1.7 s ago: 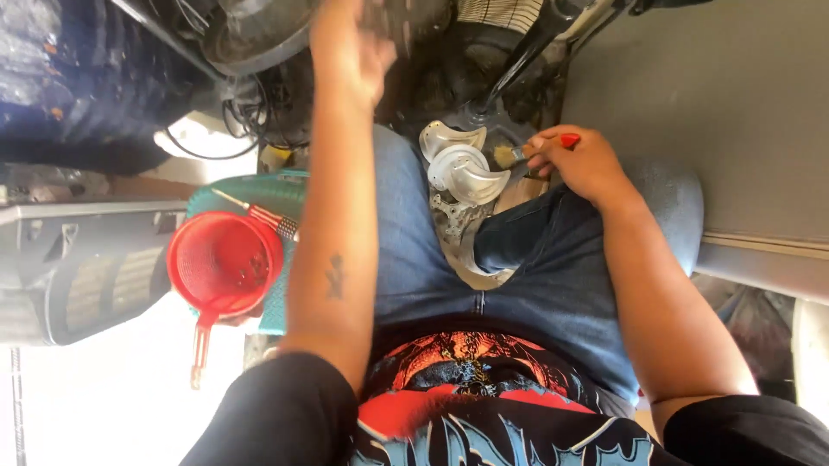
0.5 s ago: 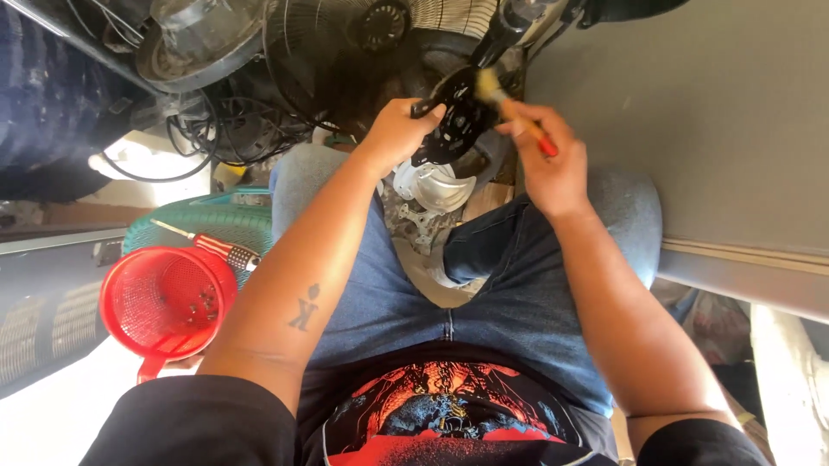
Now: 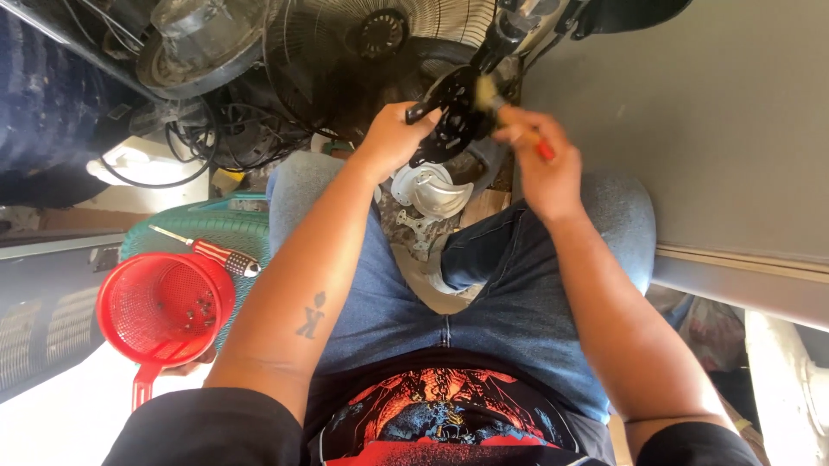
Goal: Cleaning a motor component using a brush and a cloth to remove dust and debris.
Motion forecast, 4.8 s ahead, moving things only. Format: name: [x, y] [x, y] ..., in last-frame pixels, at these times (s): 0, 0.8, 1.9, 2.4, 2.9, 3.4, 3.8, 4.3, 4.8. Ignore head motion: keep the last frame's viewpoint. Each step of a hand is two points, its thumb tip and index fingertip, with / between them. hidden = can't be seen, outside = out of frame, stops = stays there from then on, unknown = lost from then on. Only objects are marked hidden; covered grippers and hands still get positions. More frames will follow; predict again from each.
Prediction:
black round plastic motor cover: [453, 114] [424, 84] [468, 130] [436, 94] [440, 95] [435, 102] [429, 125] [432, 98] [413, 75]
wooden paintbrush with red tip: [513, 118] [486, 142] [525, 149] [461, 150] [502, 114] [490, 113] [467, 129] [498, 113] [441, 204]
left hand: [434, 118]/[430, 136] [399, 82]/[405, 78] [455, 116]/[453, 121] [414, 91]/[413, 94] [421, 91]/[419, 95] [426, 98]/[424, 103] [432, 113]/[430, 111] [425, 112]/[424, 104] [414, 86]/[410, 80]
right hand: [498, 134]/[493, 125] [496, 161]/[484, 157] [500, 136]/[504, 148] [459, 168]/[464, 140] [486, 148]/[480, 139] [474, 150]/[472, 130] [480, 143]/[479, 113] [480, 144]/[482, 123] [453, 195]/[440, 183]

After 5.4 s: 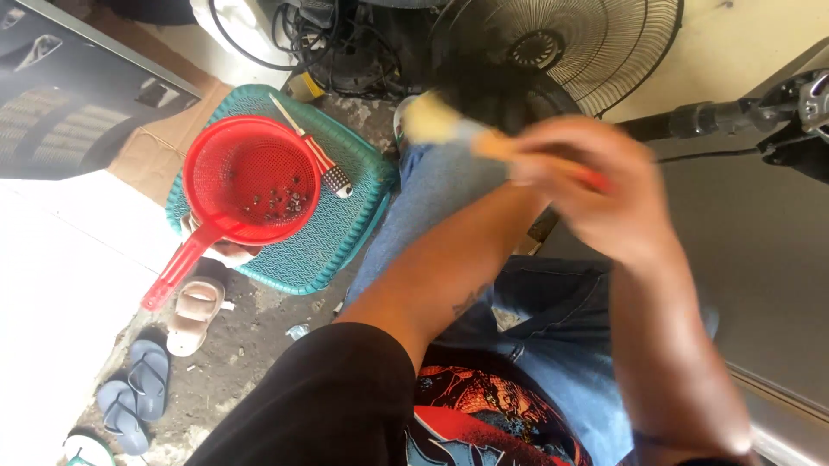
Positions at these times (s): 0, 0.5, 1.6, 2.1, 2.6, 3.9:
black round plastic motor cover: [609, 132] [616, 151] [607, 172] [613, 169] [609, 169] [624, 205]
wooden paintbrush with red tip: [503, 146] [344, 201] [353, 202] [349, 203] [350, 206] [355, 197]
left hand: [610, 149]/[599, 158] [594, 159]/[598, 160] [596, 176]/[586, 159] [601, 170]/[594, 154] [595, 166]/[590, 153] [453, 312]/[462, 256]
right hand: [558, 144]/[554, 132] [352, 188]/[359, 184] [374, 162]/[366, 133] [385, 181]/[353, 137] [382, 181]/[357, 140] [655, 220]/[665, 194]

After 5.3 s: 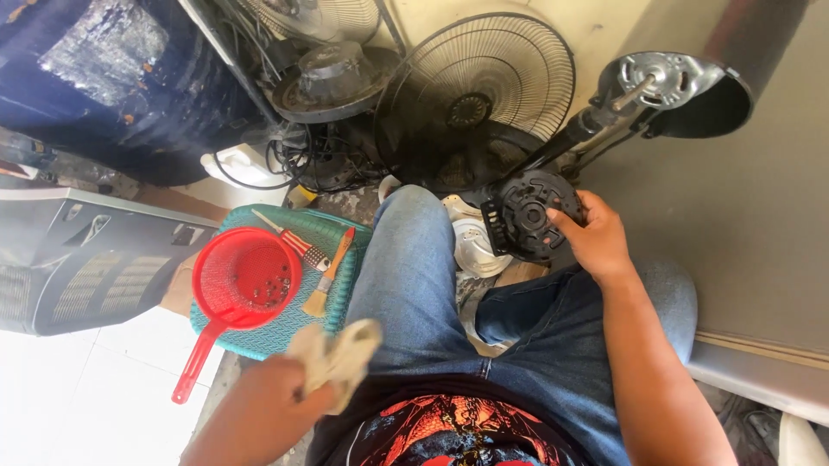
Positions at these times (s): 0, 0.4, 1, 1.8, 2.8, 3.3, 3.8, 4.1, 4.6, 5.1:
black round plastic motor cover: [534, 215] [546, 248] [505, 224] [498, 194] [520, 202] [509, 198] [506, 186] [500, 189] [510, 165] [522, 171]
off-white cloth: [334, 359] [554, 202] [543, 205] [526, 196] [563, 170] [507, 188] [513, 216] [514, 219] [500, 196] [504, 196]
left hand: [325, 390]/[332, 356] [517, 240]/[493, 235] [494, 149]/[544, 197] [494, 145]/[534, 179] [526, 154]/[544, 191] [492, 148]/[524, 190] [505, 158]/[522, 177] [501, 155]/[517, 169] [492, 154]/[513, 179] [511, 154]/[530, 175]
right hand: [556, 217]/[560, 201] [562, 205]/[561, 192] [559, 201]/[557, 188] [572, 185]/[572, 169] [570, 174]/[582, 169] [503, 212]/[503, 195] [510, 217]/[515, 205] [518, 208]/[517, 198] [491, 218]/[508, 186] [511, 201]/[522, 180]

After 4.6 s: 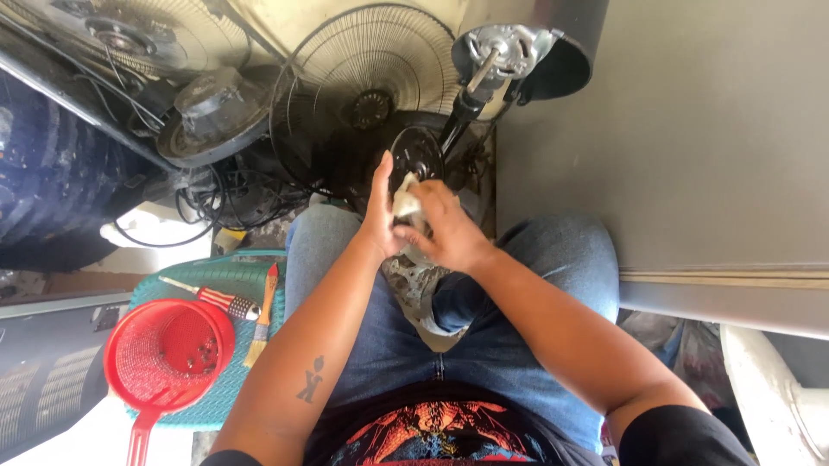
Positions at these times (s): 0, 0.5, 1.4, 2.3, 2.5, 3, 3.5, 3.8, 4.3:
black round plastic motor cover: [414, 162] [424, 167] [424, 205] [415, 180] [409, 175] [400, 163] [388, 154] [391, 154] [384, 149]
off-white cloth: [407, 201] [419, 193] [430, 190] [449, 165] [424, 184] [406, 208] [405, 210] [406, 236] [402, 231]
left hand: [390, 158]/[425, 173] [404, 155]/[435, 167] [418, 169]/[441, 182] [384, 150]/[426, 164] [373, 149]/[423, 167] [369, 145]/[413, 157] [384, 178]/[385, 148] [394, 185]/[382, 141] [382, 175]/[386, 142]
right hand: [405, 224]/[412, 188] [427, 196]/[431, 173] [448, 189]/[444, 162] [447, 178]/[461, 147] [423, 205]/[418, 180] [425, 202]/[424, 182] [415, 216]/[406, 192] [413, 219]/[406, 193] [415, 223]/[397, 194]

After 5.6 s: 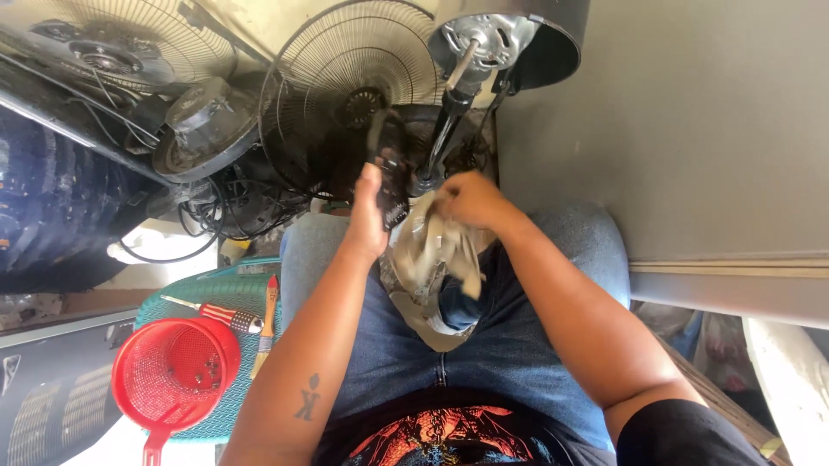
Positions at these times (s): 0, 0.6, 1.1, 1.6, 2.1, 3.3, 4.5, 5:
black round plastic motor cover: [390, 168] [388, 172] [420, 179] [358, 166] [360, 168] [405, 185] [397, 188] [407, 184]
off-white cloth: [434, 243] [415, 166] [430, 138] [409, 192] [429, 211] [432, 199] [480, 202] [527, 149]
left hand: [366, 162]/[390, 150] [354, 161]/[395, 154] [424, 175]/[411, 158] [311, 156]/[368, 138] [317, 150]/[363, 139] [371, 157]/[428, 166] [384, 155]/[398, 157] [371, 159]/[411, 170]
right hand: [437, 227]/[437, 215] [394, 199]/[398, 162] [443, 162]/[425, 135] [394, 221]/[375, 197] [433, 185]/[421, 161] [421, 187]/[434, 160] [492, 174]/[495, 185] [578, 29]/[542, 34]

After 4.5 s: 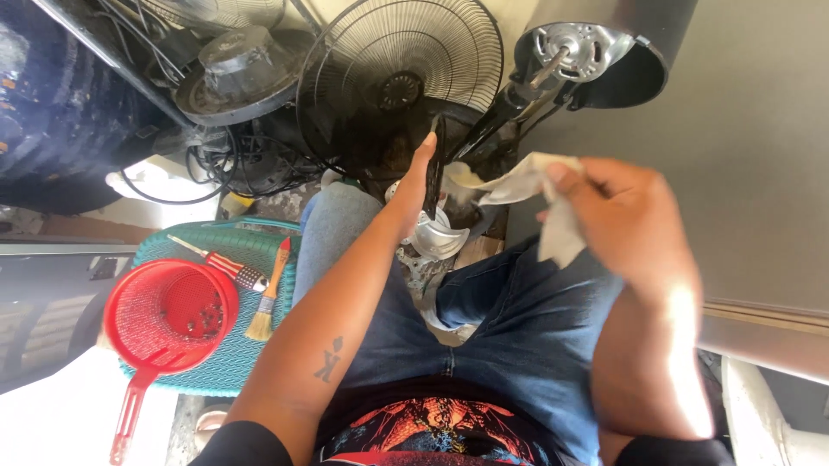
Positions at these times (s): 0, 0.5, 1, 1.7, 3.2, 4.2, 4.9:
black round plastic motor cover: [435, 166] [447, 164] [438, 153] [431, 143] [447, 160] [409, 128] [437, 160]
off-white cloth: [531, 192] [603, 145] [477, 90] [463, 141] [455, 146] [474, 167] [459, 150]
left hand: [437, 127]/[438, 136] [419, 130]/[453, 150] [404, 108]/[482, 136] [383, 113]/[457, 109] [455, 153]/[448, 125] [419, 126]/[413, 117] [414, 124]/[452, 137]
right hand: [551, 166]/[549, 178] [694, 35]/[651, 34] outside [476, 188]/[493, 169] [464, 190]/[469, 142] [529, 152]/[518, 135] [438, 178]/[441, 146]

